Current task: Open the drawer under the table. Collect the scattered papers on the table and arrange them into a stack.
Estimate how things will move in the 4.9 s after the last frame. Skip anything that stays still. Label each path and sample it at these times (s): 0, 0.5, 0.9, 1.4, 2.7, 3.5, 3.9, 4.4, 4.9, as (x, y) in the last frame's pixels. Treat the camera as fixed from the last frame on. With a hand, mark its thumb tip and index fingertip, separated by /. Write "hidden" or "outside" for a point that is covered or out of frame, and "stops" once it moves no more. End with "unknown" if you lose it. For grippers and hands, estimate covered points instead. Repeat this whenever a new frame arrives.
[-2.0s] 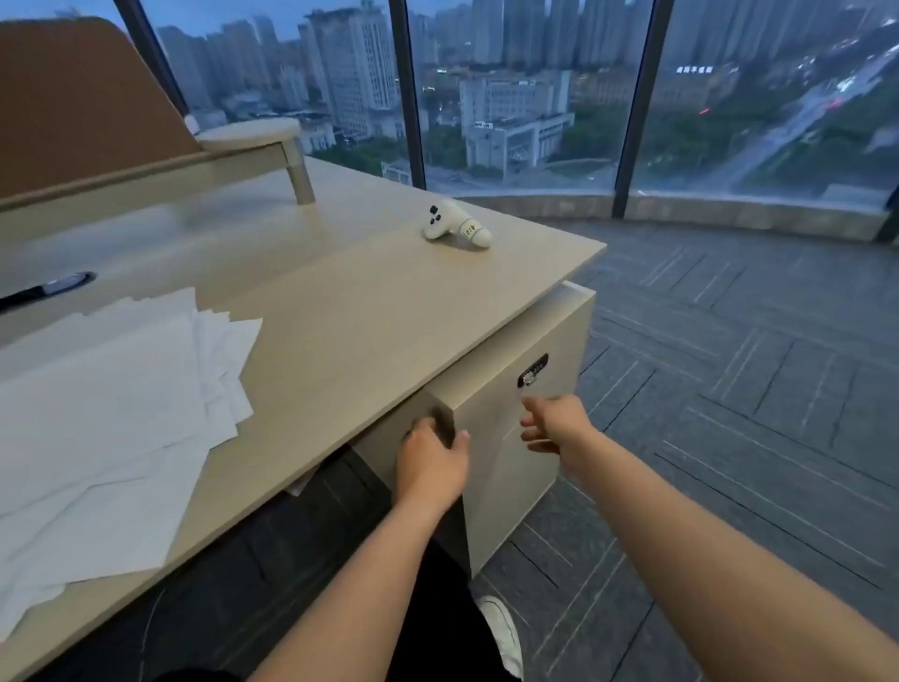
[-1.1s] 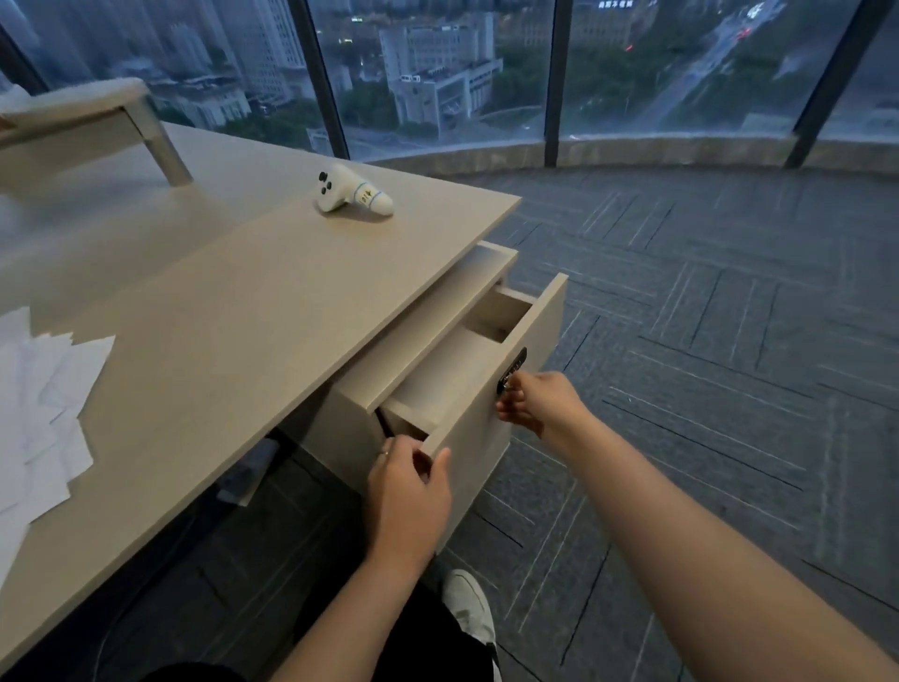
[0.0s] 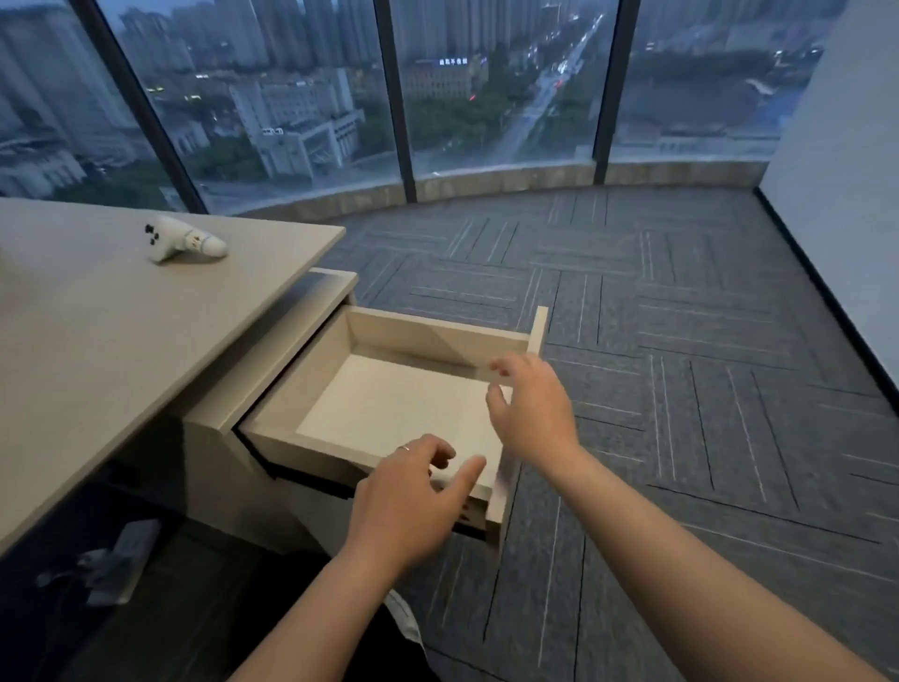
left hand: (485, 457)/(461, 458) outside outside outside outside outside outside outside outside
right hand: (495, 383)/(488, 364) outside outside outside outside outside outside outside outside

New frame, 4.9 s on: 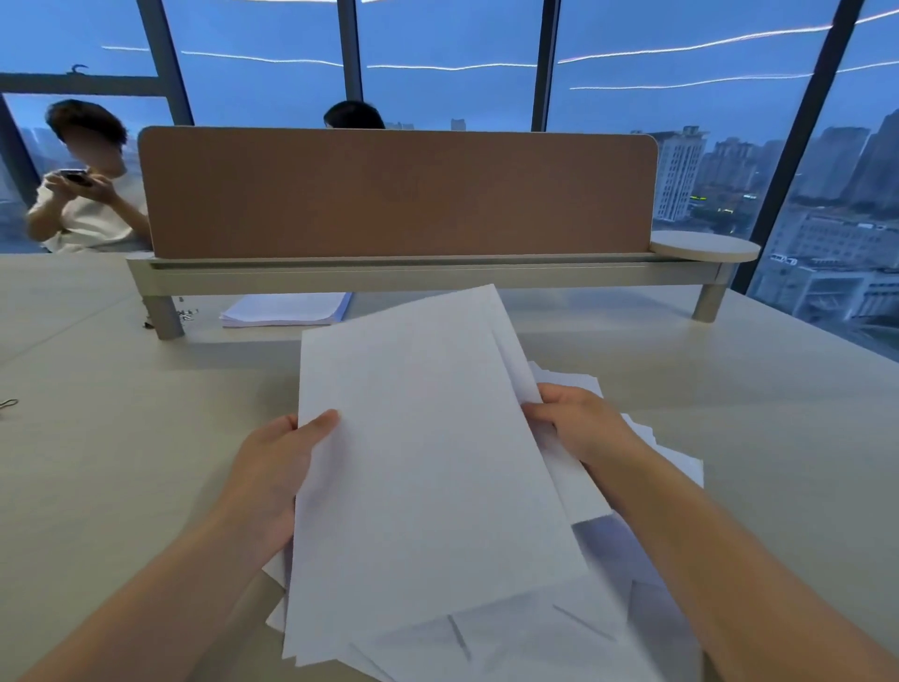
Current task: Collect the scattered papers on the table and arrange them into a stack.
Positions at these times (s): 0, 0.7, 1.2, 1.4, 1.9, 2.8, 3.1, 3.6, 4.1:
stack of white paper sheets: (428, 464) (368, 399) (418, 457) (417, 458) (410, 475) (404, 468) (397, 426) (397, 439) (329, 401)
left hand: (342, 413)/(343, 428) (302, 402)/(328, 409) (341, 414)/(356, 425) (348, 431)/(352, 433) (339, 424)/(345, 427) (323, 424)/(333, 437) (299, 409)/(319, 409) (315, 409)/(295, 384) (306, 406)/(328, 411)
right hand: (520, 415)/(500, 412) (490, 474)/(542, 407) (535, 469)/(536, 424) (526, 451)/(545, 383) (504, 454)/(545, 413) (547, 421)/(556, 430) (552, 389)/(542, 370) (502, 479)/(461, 426) (480, 488)/(532, 409)

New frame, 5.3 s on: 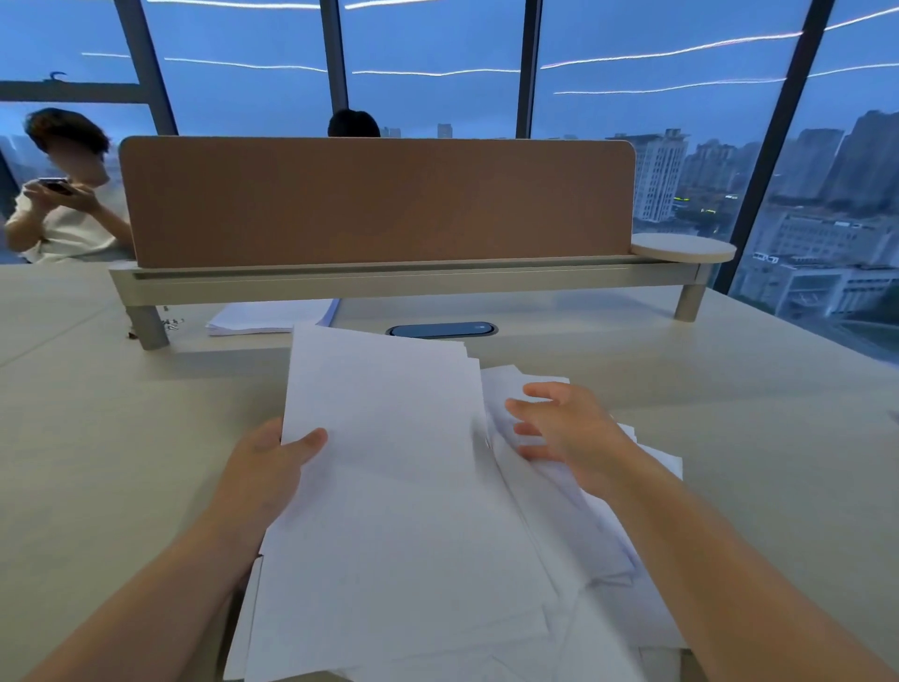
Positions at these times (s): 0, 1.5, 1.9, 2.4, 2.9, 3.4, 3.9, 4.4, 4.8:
stack of white paper sheets: (400, 499) (406, 464) (379, 442) (382, 476) (390, 484) (387, 457) (412, 513) (409, 489) (351, 428)
left hand: (322, 431)/(331, 429) (327, 425)/(332, 427) (309, 434)/(316, 407) (301, 413)/(312, 418) (310, 424)/(320, 423) (280, 402)/(294, 403) (355, 437)/(360, 409) (340, 425)/(341, 418) (269, 385)/(291, 378)
right hand: (503, 405)/(520, 393) (495, 405)/(475, 387) (496, 475)/(505, 405) (502, 477)/(500, 425) (497, 481)/(527, 434) (505, 416)/(487, 416) (495, 380)/(477, 399) (465, 411)/(453, 419) (472, 482)/(449, 471)

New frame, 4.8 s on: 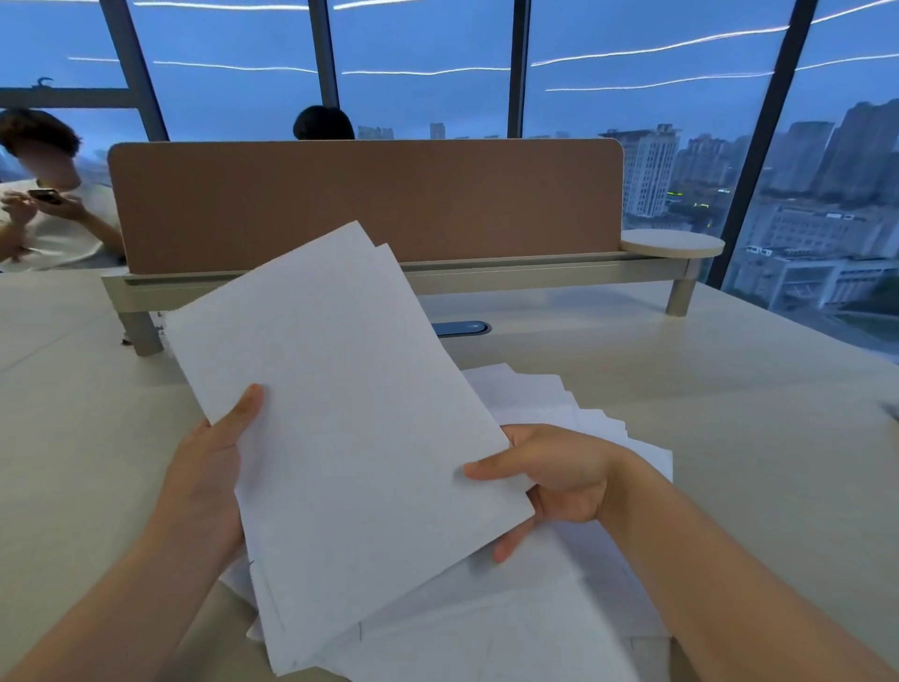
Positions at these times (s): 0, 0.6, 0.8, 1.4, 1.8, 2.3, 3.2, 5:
stack of white paper sheets: (344, 429) (354, 371) (371, 326) (416, 434) (382, 468) (396, 482) (379, 471) hidden
left hand: (262, 388)/(284, 381) (203, 408)/(291, 399) (280, 419)/(352, 419) (351, 438)/(370, 443) (323, 458)/(325, 448) (325, 462)/(330, 453) (303, 452)/(306, 437) unknown
right hand: (464, 479)/(442, 470) (476, 421)/(460, 412) (484, 407)/(458, 397) (473, 461)/(456, 449) (515, 384)/(522, 396) (516, 431)/(519, 436) (549, 381)/(554, 374) (526, 377)/(527, 372)

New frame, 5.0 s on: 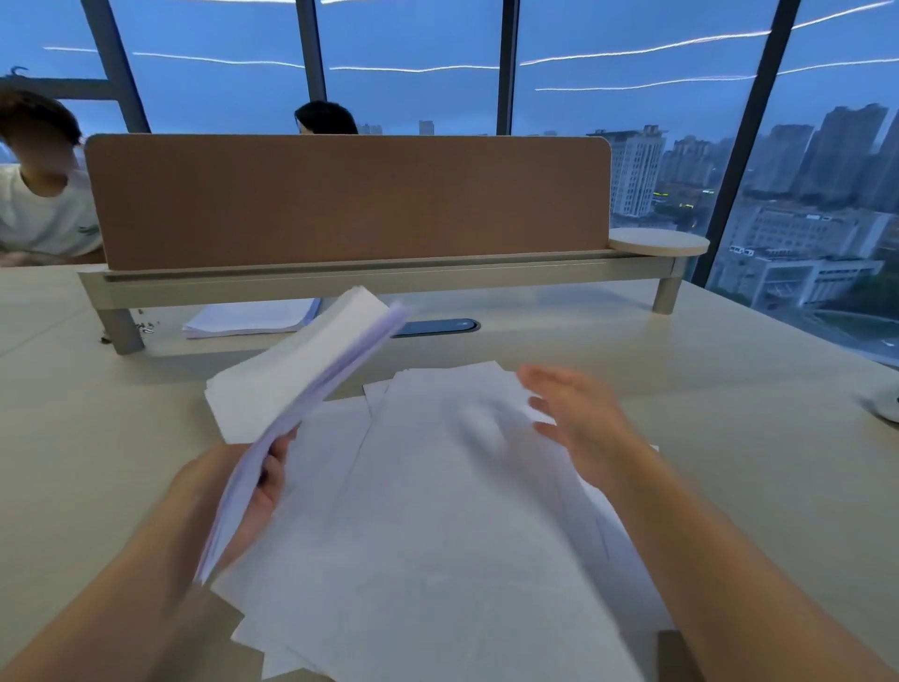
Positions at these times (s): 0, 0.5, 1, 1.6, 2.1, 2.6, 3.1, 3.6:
stack of white paper sheets: hidden (311, 409) (355, 409) (385, 466) (389, 502) (398, 502) (358, 434) (305, 391)
right hand: (515, 374)/(516, 369) (523, 364)/(525, 386) (460, 445)/(511, 392) (505, 403)/(519, 386) (489, 434)/(460, 431) (483, 434)/(461, 417) (523, 366)/(512, 384) (481, 412)/(474, 417)

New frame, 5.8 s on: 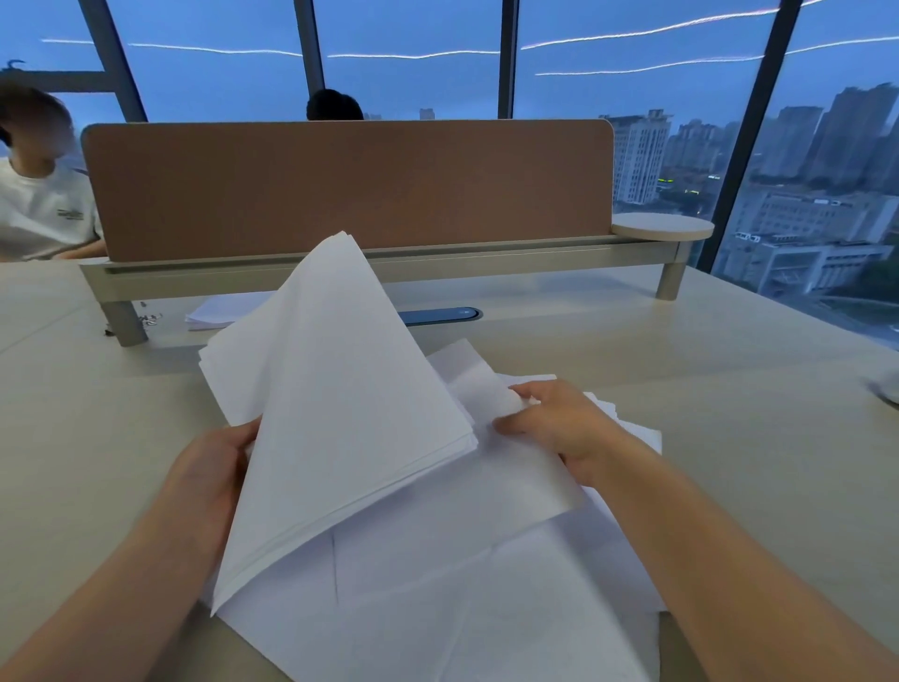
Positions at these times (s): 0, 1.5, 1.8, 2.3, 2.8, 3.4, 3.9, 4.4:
stack of white paper sheets: (330, 408) (381, 435) (383, 456) (366, 491) (363, 499) (358, 475) (374, 472) (388, 472)
left hand: (289, 420)/(314, 419) (290, 406)/(301, 391) (293, 403)/(292, 392) (285, 434)/(286, 421) (310, 438)/(276, 412) (293, 445)/(288, 433) (309, 424)/(324, 415) (321, 420)/(330, 417)
right hand: (494, 429)/(493, 407) (475, 402)/(447, 374) (466, 420)/(435, 385) (531, 365)/(530, 372) (552, 352)/(553, 365) (504, 436)/(497, 414) (520, 390)/(507, 383) (500, 355)/(465, 369)

